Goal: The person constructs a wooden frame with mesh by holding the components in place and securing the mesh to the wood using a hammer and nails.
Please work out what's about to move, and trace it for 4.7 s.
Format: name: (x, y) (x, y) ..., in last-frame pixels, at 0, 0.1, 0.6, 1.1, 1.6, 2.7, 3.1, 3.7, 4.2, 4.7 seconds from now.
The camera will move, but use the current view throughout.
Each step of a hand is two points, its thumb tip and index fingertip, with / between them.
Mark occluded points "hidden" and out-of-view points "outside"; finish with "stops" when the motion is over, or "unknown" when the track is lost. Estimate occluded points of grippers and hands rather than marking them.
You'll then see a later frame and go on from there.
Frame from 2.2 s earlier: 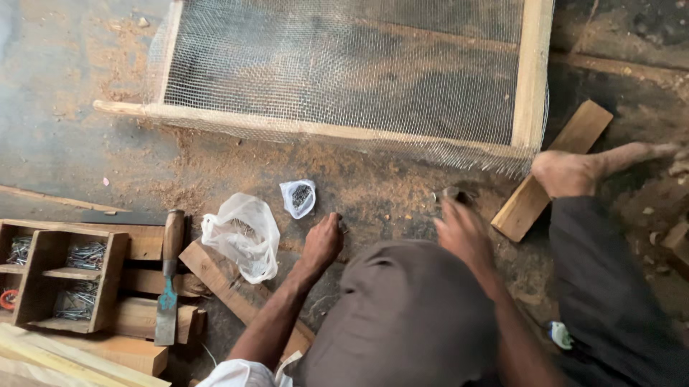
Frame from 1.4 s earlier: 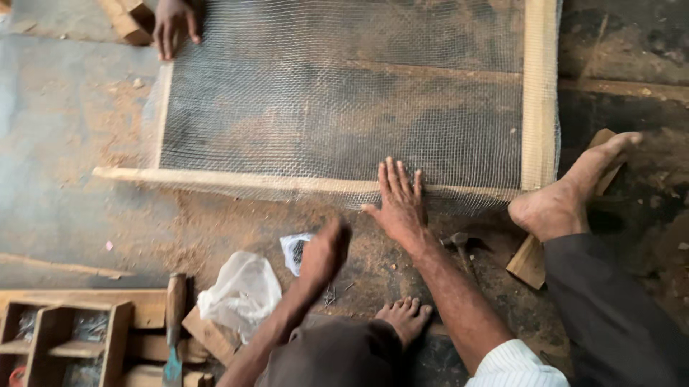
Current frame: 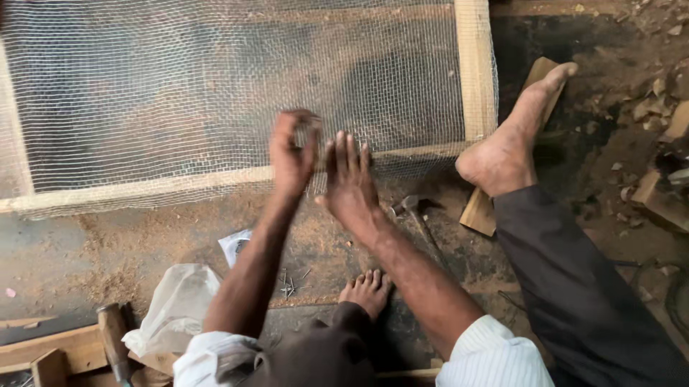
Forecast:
claw hammer with metal shaft: (428, 239) (428, 239) (435, 246) (434, 247) (444, 248) (433, 215) (421, 205) (428, 202) (419, 199) (445, 183)
left hand: (310, 125)/(309, 125) (329, 134)/(328, 133) (362, 159)/(364, 153) (378, 163)/(381, 152) (386, 158)/(385, 152) (388, 162)/(390, 154) (387, 162)/(388, 158) (378, 157)/(388, 123) (375, 147)/(384, 113) (374, 145)/(388, 114)
right hand: (328, 185)/(333, 137) (329, 189)/(335, 134) (433, 255)/(453, 245) (433, 269)/(437, 258) (446, 272)/(447, 264) (432, 245)/(442, 210) (422, 243)/(429, 208) (431, 245)/(440, 214) (418, 242)/(423, 214) (440, 234)/(440, 207)

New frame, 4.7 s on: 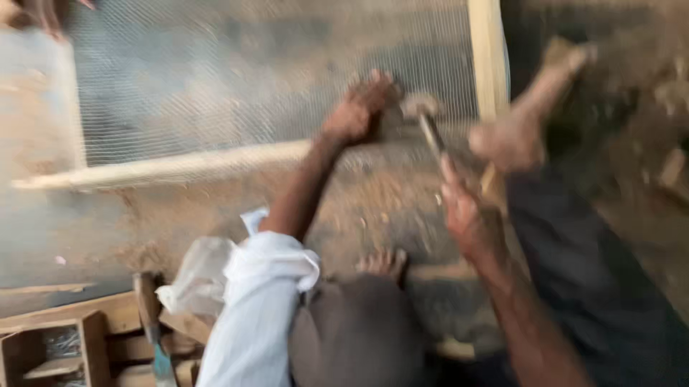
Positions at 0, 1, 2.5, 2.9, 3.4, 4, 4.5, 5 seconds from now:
claw hammer with metal shaft: (439, 151) (427, 225) (428, 227) (416, 195) (384, 181) (387, 164) (385, 191) (388, 172)
left hand: (374, 122)/(386, 92) (310, 151)/(313, 133) (336, 128)/(335, 118) (354, 148)/(353, 139) (353, 153)/(350, 146) (346, 183)/(340, 121) (346, 189)/(338, 123) (341, 193)/(334, 126)
right hand: (437, 202)/(436, 174) (438, 249)/(434, 220) (437, 249)/(433, 221) (427, 232)/(428, 197) (391, 219)/(390, 182) (405, 212)/(398, 179) (399, 214)/(390, 184) (407, 203)/(405, 169)

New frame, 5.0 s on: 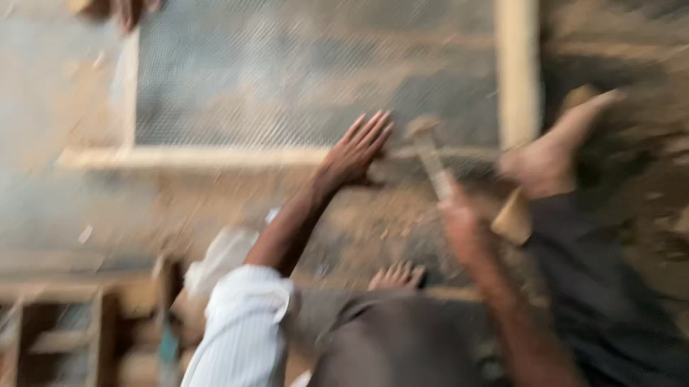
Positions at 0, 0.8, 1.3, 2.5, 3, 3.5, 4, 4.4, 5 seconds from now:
claw hammer with metal shaft: (436, 172) (464, 253) (457, 245) (459, 227) (413, 188) (437, 189) (410, 179) (413, 182) (466, 231)
left hand: (381, 190)/(387, 124) (322, 263)/(320, 260) (333, 269)/(334, 253) (378, 150)/(379, 146) (379, 158)/(381, 144) (362, 147)/(369, 122) (356, 155)/(364, 119) (353, 153)/(362, 124) (334, 191)/(336, 174)
right hand: (450, 205)/(454, 172) (475, 282)/(475, 250) (466, 273)/(465, 242) (468, 258)/(471, 226) (416, 222)/(423, 186) (433, 228)/(447, 195) (420, 224)/(418, 192) (422, 220)/(420, 186) (470, 259)/(471, 227)

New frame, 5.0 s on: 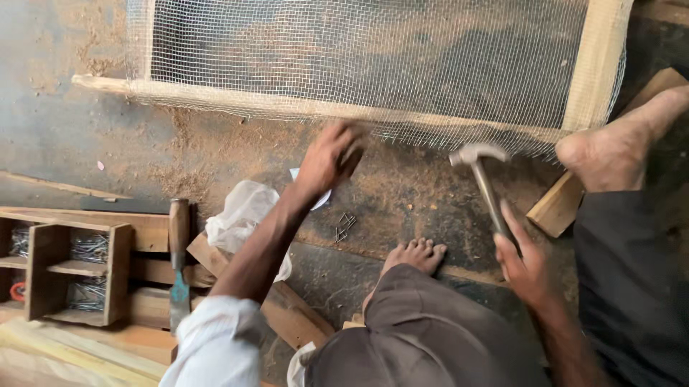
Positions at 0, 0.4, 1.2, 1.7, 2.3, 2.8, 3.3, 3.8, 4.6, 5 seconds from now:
claw hammer with metal shaft: (494, 210) (475, 241) (471, 218) (447, 170) (413, 167) (422, 144) (412, 162) (481, 222) (438, 184) (427, 158)
left hand: (359, 156)/(364, 138) (356, 236)/(357, 226) (367, 209)/(364, 207) (377, 127)/(378, 125) (381, 135)/(382, 128) (370, 165)/(364, 100) (368, 167)/(364, 102) (365, 224)/(362, 214) (333, 123)/(332, 109) (354, 120)/(358, 109)
right hand: (495, 238)/(500, 206) (493, 272)/(493, 240) (484, 255)/(483, 218) (449, 209)/(459, 169) (421, 201)/(428, 164) (430, 194)/(436, 157) (423, 199)/(424, 164) (481, 242)/(485, 206) (441, 209)/(444, 169) (426, 187)/(434, 146)

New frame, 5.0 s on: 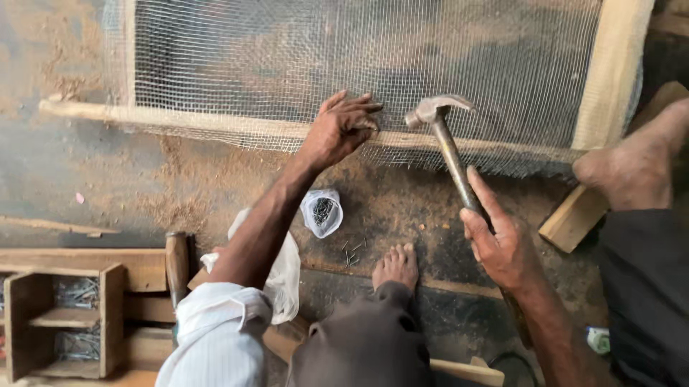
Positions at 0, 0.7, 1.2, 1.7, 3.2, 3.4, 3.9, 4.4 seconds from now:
claw hammer with metal shaft: (464, 185) (413, 174) (410, 174) (418, 185) (447, 231) (432, 231) (421, 220) (417, 181)
left hand: (373, 135)/(378, 122) (375, 138)/(379, 126) (335, 115)/(341, 80) (327, 121)/(334, 88) (331, 246)/(327, 245) (300, 215)/(296, 209) (265, 165)/(266, 165) (339, 132)/(336, 121)
right hand: (464, 216)/(470, 171) (420, 214)/(427, 173) (416, 213)/(418, 175) (429, 216)/(431, 184) (450, 254)/(453, 218) (438, 255)/(438, 222) (430, 245)/(430, 213) (418, 214)/(426, 170)

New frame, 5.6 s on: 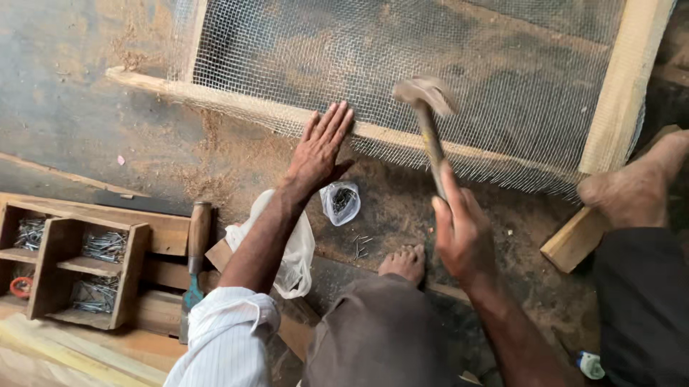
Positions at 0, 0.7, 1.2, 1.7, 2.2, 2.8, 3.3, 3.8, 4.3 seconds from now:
claw hammer with metal shaft: (436, 159) (432, 162) (488, 193) (487, 210) (460, 206) (450, 194) (387, 159) (409, 141) (387, 153)
left hand: (356, 165)/(350, 112) (349, 160)/(350, 108) (362, 236)/(359, 217) (365, 240)/(363, 235) (303, 152)/(300, 151) (342, 128)/(342, 121) (356, 130)/(357, 115) (347, 149)/(343, 104) (345, 165)/(340, 105)
right hand: (433, 203)/(439, 169) (435, 206)/(441, 171) (489, 223)/(498, 182) (489, 241)/(494, 200) (466, 234)/(468, 197) (451, 218)/(459, 180) (397, 193)/(401, 158) (414, 192)/(422, 157) (396, 189)/(393, 152)

